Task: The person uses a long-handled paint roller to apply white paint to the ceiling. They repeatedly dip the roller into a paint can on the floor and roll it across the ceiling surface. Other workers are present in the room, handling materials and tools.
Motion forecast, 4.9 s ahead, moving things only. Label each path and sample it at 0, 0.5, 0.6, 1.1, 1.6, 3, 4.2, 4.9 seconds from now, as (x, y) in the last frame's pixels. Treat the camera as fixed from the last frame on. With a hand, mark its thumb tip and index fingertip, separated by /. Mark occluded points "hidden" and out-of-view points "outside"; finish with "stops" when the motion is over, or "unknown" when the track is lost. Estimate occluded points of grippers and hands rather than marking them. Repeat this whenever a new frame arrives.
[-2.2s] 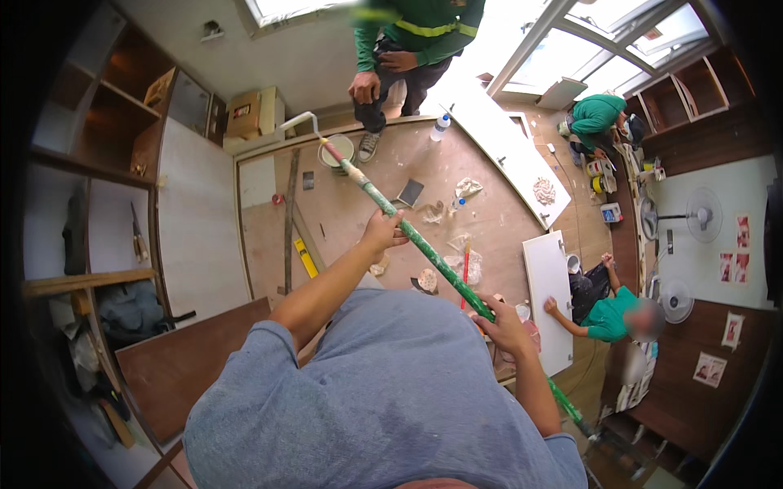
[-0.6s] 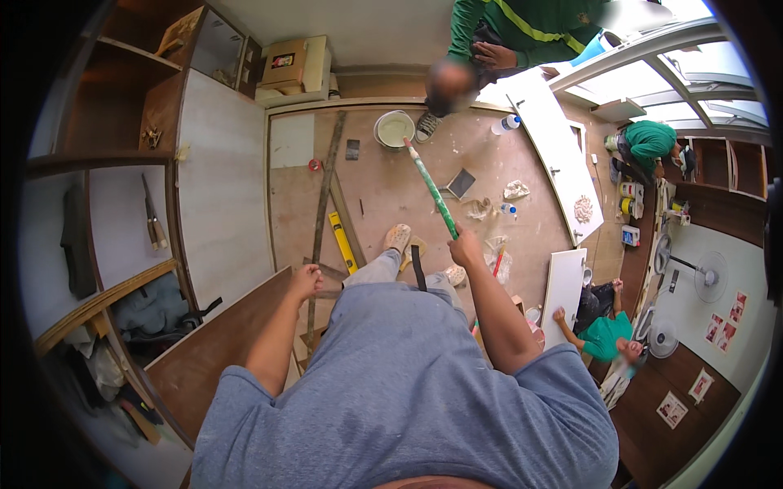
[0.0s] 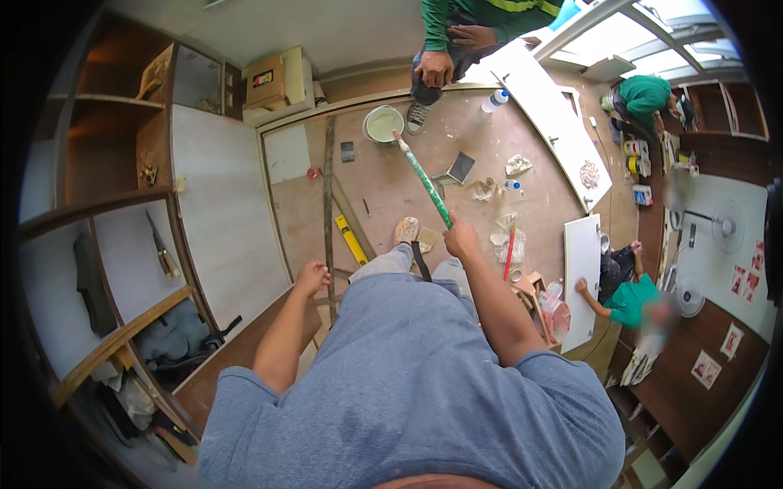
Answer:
paint roller with long green pole: (438, 202) (441, 218) (438, 217) (466, 257) (514, 287) hidden hidden hidden
left hand: (326, 268)/(326, 263) (320, 253)/(321, 248) (324, 250)/(325, 246) (369, 242)/(369, 237) (465, 240)/(457, 233) unknown
right hand: (451, 235)/(453, 216) (451, 245)/(451, 228) (448, 244)/(449, 224) (476, 295)/(478, 276) (541, 343)/(536, 320) (595, 292)/(591, 277) (689, 302)/(713, 289) unknown

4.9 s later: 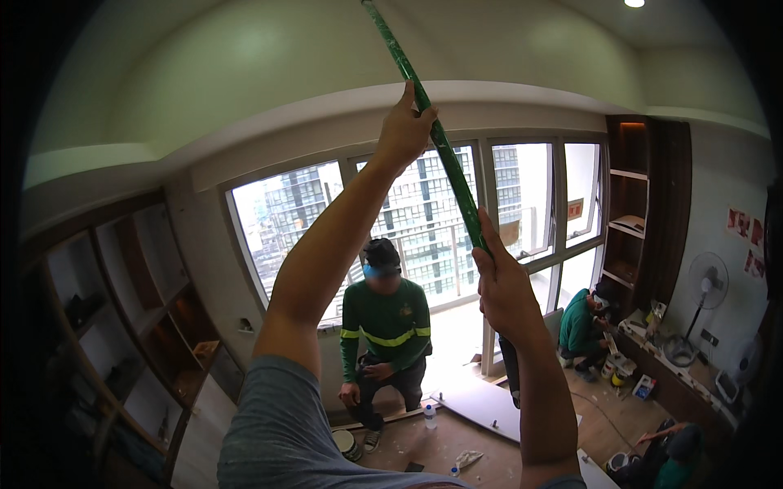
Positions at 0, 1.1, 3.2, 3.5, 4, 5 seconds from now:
paint roller with long green pole: (425, 110) (438, 253) (417, 237) (419, 301) (420, 308) (372, 160)
left hand: (436, 109)/(407, 85) (414, 182)/(396, 171) (378, 119)/(382, 125) (376, 171)/(381, 179) (395, 221)/(391, 214) (373, 129)/(354, 115)
right hand: (476, 256)/(483, 216) (505, 469)/(507, 451) (455, 378)/(466, 341) (470, 473)/(481, 445) outside/(491, 468) (397, 285)/(411, 244)

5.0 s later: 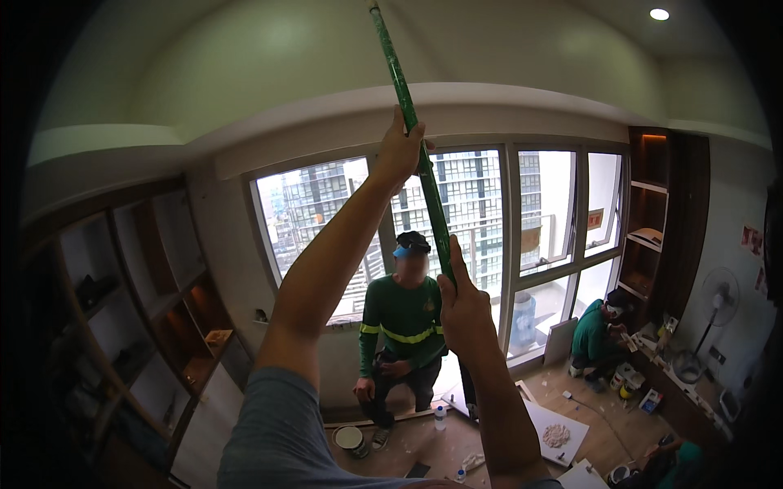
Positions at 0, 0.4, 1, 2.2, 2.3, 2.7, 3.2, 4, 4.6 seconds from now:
paint roller with long green pole: (421, 153) (417, 132) (425, 225) (478, 202) (477, 177) (485, 113) (494, 115) (501, 258) (504, 255)
left hand: (421, 123)/(400, 109) (417, 108)/(397, 96) (408, 147)/(396, 136) (471, 152)/(445, 129) (473, 139)/(446, 115) (487, 93)/(455, 78) (491, 91)/(460, 75) (488, 196)/(464, 179) (492, 189)/(467, 173)
right hand: (441, 277)/(456, 237) (438, 260)/(453, 219) (470, 438)/(486, 409) (506, 379)/(520, 342) (505, 333)/(520, 292) (520, 242)/(529, 207) (535, 249)/(541, 217) (548, 465)/(554, 445) (540, 465)/(548, 444)

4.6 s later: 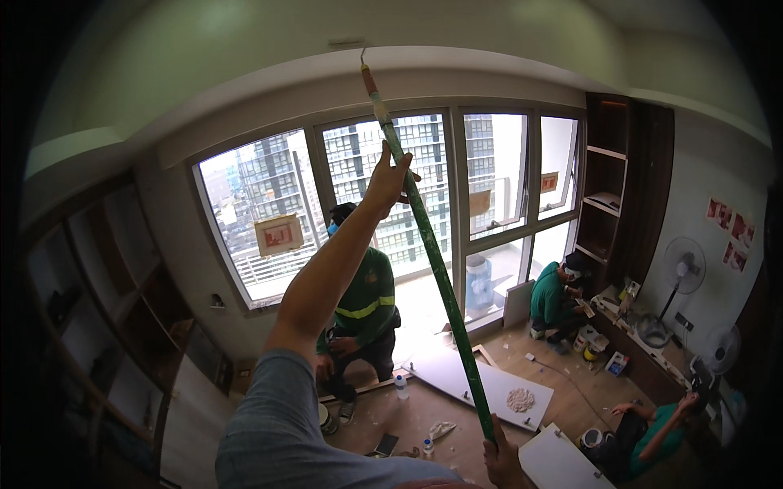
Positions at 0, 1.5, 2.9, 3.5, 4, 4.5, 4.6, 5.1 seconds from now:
paint roller with long green pole: (423, 226) (441, 79) (428, 229) (423, 291) (404, 442) (341, 368) (305, 328) (187, 222)
left hand: (411, 156)/(386, 141) (433, 42)/(401, 29) (414, 165)/(389, 150) (424, 272)/(408, 255) (386, 421)/(378, 420) (307, 345)/(303, 332) (255, 293)/(260, 279) (149, 149)/(152, 145)
right hand: (488, 442)/(495, 421) (498, 230)/(504, 197) (499, 448)/(506, 428) (490, 470)/(483, 455) outside/(478, 483) (455, 486)/(455, 481) (436, 481)/(432, 474) (406, 428)/(398, 422)

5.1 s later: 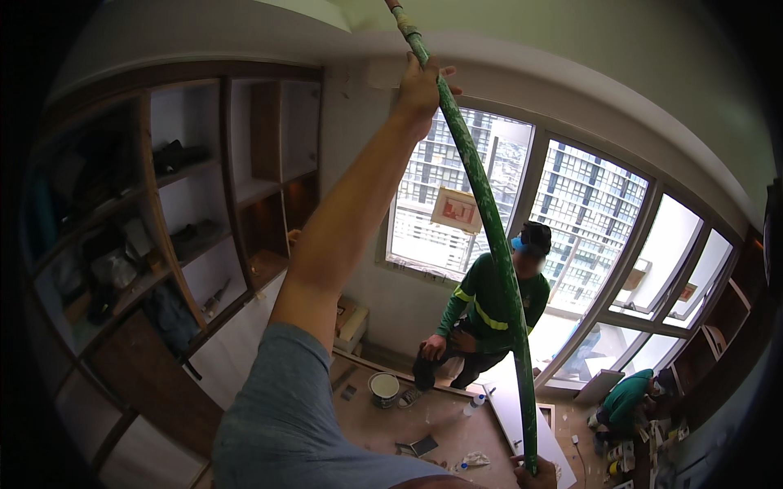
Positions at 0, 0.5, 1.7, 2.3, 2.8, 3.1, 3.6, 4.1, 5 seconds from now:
paint roller with long green pole: (475, 171) (488, 195) (349, 73) (348, 60) (391, 140) (368, 118) (320, 60) (314, 82) (397, 135)
left hand: (440, 56)/(435, 54) (476, 142)/(450, 120) (355, 24)/(358, 23) (352, 11)/(352, 10) (402, 162)/(382, 139) (377, 92)/(361, 76) (339, 17)/(328, 10) (334, 31)/(328, 21) (404, 143)/(387, 122)
right hand: (522, 467)/(518, 458) (532, 417)/(542, 379) (376, 317)/(397, 268) (366, 276)/(386, 227) (417, 402)/(425, 385) (386, 363)/(399, 338) (311, 288)/(330, 258) (302, 299)/(321, 269) (428, 402)/(438, 379)

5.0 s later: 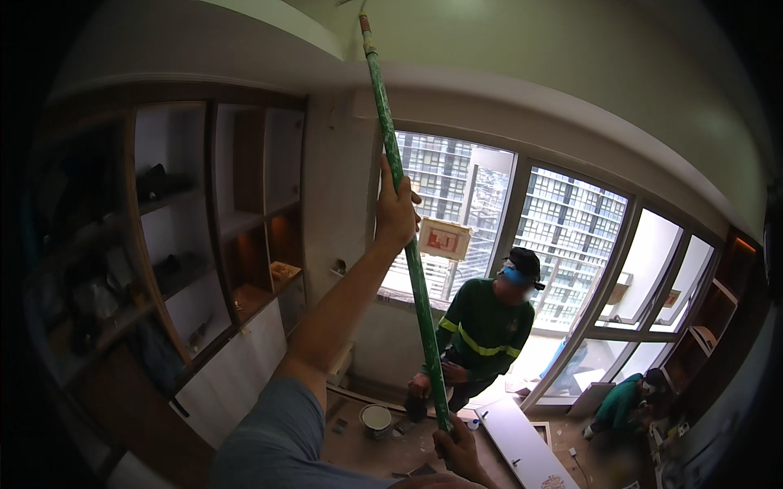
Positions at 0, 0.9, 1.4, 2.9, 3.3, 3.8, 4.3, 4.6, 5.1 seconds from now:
paint roller with long green pole: (396, 171) (411, 117) (393, 99) (565, 187) (510, 114) (444, 64) (450, 58) (519, 77) (632, 122)
left hand: (403, 179)/(384, 157) (384, 61)/(360, 56) (378, 52)/(349, 45) (533, 133)/(484, 118) (473, 63)/(444, 45) (418, 31)/(394, 19) (426, 30)/(402, 21) (463, 37)/(443, 24) (641, 122)/(586, 68)
right hand: (435, 434)/(442, 412) (484, 343)/(488, 288) (457, 270)/(460, 214) (659, 398)/(656, 371) (612, 270)/(605, 224) (562, 192)/(546, 149) (576, 192)/(563, 150) (657, 234)/(644, 194) unknown

